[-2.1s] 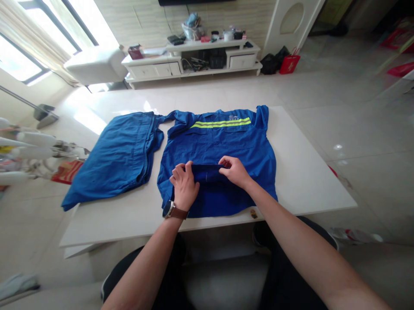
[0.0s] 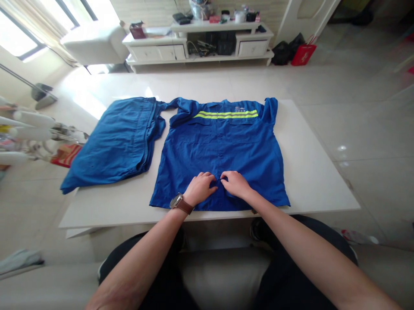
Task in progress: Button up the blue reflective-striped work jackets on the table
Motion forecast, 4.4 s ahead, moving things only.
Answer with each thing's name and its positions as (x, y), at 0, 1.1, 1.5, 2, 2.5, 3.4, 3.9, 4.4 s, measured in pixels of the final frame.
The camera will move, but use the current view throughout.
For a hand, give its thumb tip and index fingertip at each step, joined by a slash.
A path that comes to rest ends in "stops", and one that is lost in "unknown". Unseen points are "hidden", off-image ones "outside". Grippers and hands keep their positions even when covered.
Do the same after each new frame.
blue work jacket with reflective stripe: (220, 153) (220, 156) (220, 157) (223, 158) (223, 159) (222, 159) (218, 168) (217, 169)
left hand: (216, 188)/(216, 182) (215, 182)/(217, 187) (216, 182)/(217, 187) (217, 188)/(219, 182) (218, 200)/(215, 193) (206, 230)/(211, 229) (207, 236)/(211, 238) unknown
right hand: (223, 179)/(219, 180) (222, 176)/(220, 176) (223, 174)/(222, 175) (228, 197)/(225, 199) (229, 185)/(228, 187) (229, 189)/(228, 188) (234, 208)/(231, 205) (231, 204)/(227, 202)

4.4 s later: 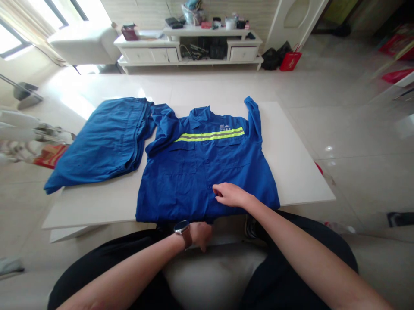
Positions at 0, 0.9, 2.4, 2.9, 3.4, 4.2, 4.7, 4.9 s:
right hand: (218, 199)/(214, 197) (211, 186)/(208, 183) (212, 179)/(211, 181) (212, 179)/(212, 181) (213, 178)/(212, 181) (212, 180)/(213, 181) (209, 182)/(209, 184) (209, 182)/(210, 184)

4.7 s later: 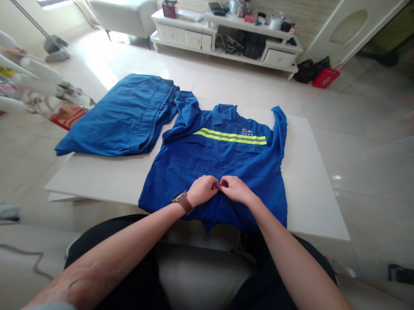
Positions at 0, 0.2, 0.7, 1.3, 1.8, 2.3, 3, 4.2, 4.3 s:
left hand: (215, 189)/(218, 190) (215, 189)/(218, 190) (215, 189)/(217, 190) (216, 188)/(217, 190) (215, 186)/(216, 189) (212, 190)/(213, 191) (206, 195)/(215, 175) (212, 207)/(217, 177) (212, 207)/(217, 178)
right hand: (221, 187)/(220, 188) (221, 187)/(221, 189) (222, 187)/(220, 188) (221, 185)/(223, 186) (220, 183)/(222, 183) (219, 190)/(217, 185) (224, 190)/(221, 177) (220, 188)/(216, 181) (220, 188)/(216, 182)

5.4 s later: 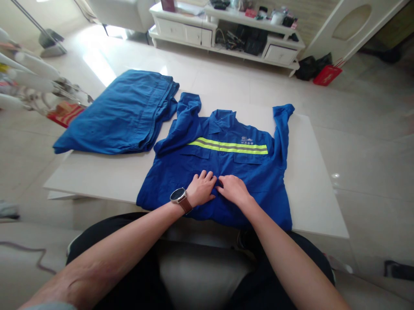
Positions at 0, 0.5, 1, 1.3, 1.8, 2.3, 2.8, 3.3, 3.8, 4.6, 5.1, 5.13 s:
blue work jacket with reflective stripe: (217, 175) (217, 176) (216, 180) (216, 180) (216, 180) (216, 181) (216, 181) (215, 187) stops
left hand: (214, 196)/(216, 180) (215, 187)/(213, 182) (217, 187)/(215, 184) (214, 185)/(216, 185) (214, 184)/(217, 186) (210, 190)/(215, 187) (207, 190)/(212, 172) (209, 187)/(208, 181) (215, 181)/(212, 178) stops
right hand: (219, 186)/(220, 184) (225, 183)/(221, 184) (221, 186)/(219, 189) (221, 186)/(218, 187) (222, 183)/(219, 183) (224, 181)/(224, 182) (222, 185)/(218, 177) (215, 185)/(215, 181) (226, 176)/(221, 176) stops

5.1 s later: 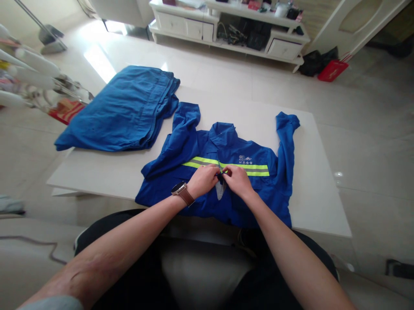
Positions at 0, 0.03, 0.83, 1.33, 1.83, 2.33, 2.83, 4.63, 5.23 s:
blue work jacket with reflective stripe: (219, 186) (218, 186) (216, 187) (217, 177) (219, 168) (221, 161) (223, 155) (224, 172) (224, 172)
left hand: (215, 177)/(219, 179) (215, 177)/(218, 179) (209, 181)/(209, 169) (204, 176)/(211, 156) (203, 180)/(207, 163) (203, 188)/(209, 161) (208, 195)/(212, 167) (164, 225)/(157, 202) (177, 282)/(173, 252)
right hand: (225, 174)/(221, 173) (225, 174)/(222, 173) (225, 177)/(224, 176) (232, 182)/(229, 161) (233, 185)/(230, 164) (234, 182)/(232, 163) (232, 184)/(230, 166) (283, 292)/(277, 258) (248, 309)/(244, 272)

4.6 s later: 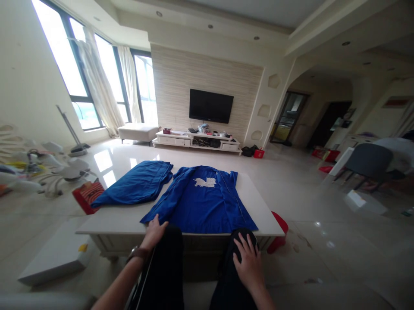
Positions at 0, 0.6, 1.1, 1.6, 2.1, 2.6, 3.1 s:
left hand: (170, 227)/(164, 220) (176, 267)/(174, 243) (163, 264)/(161, 244) stops
right hand: (238, 255)/(234, 240) (222, 274)/(216, 252) (226, 271)/(221, 252) stops

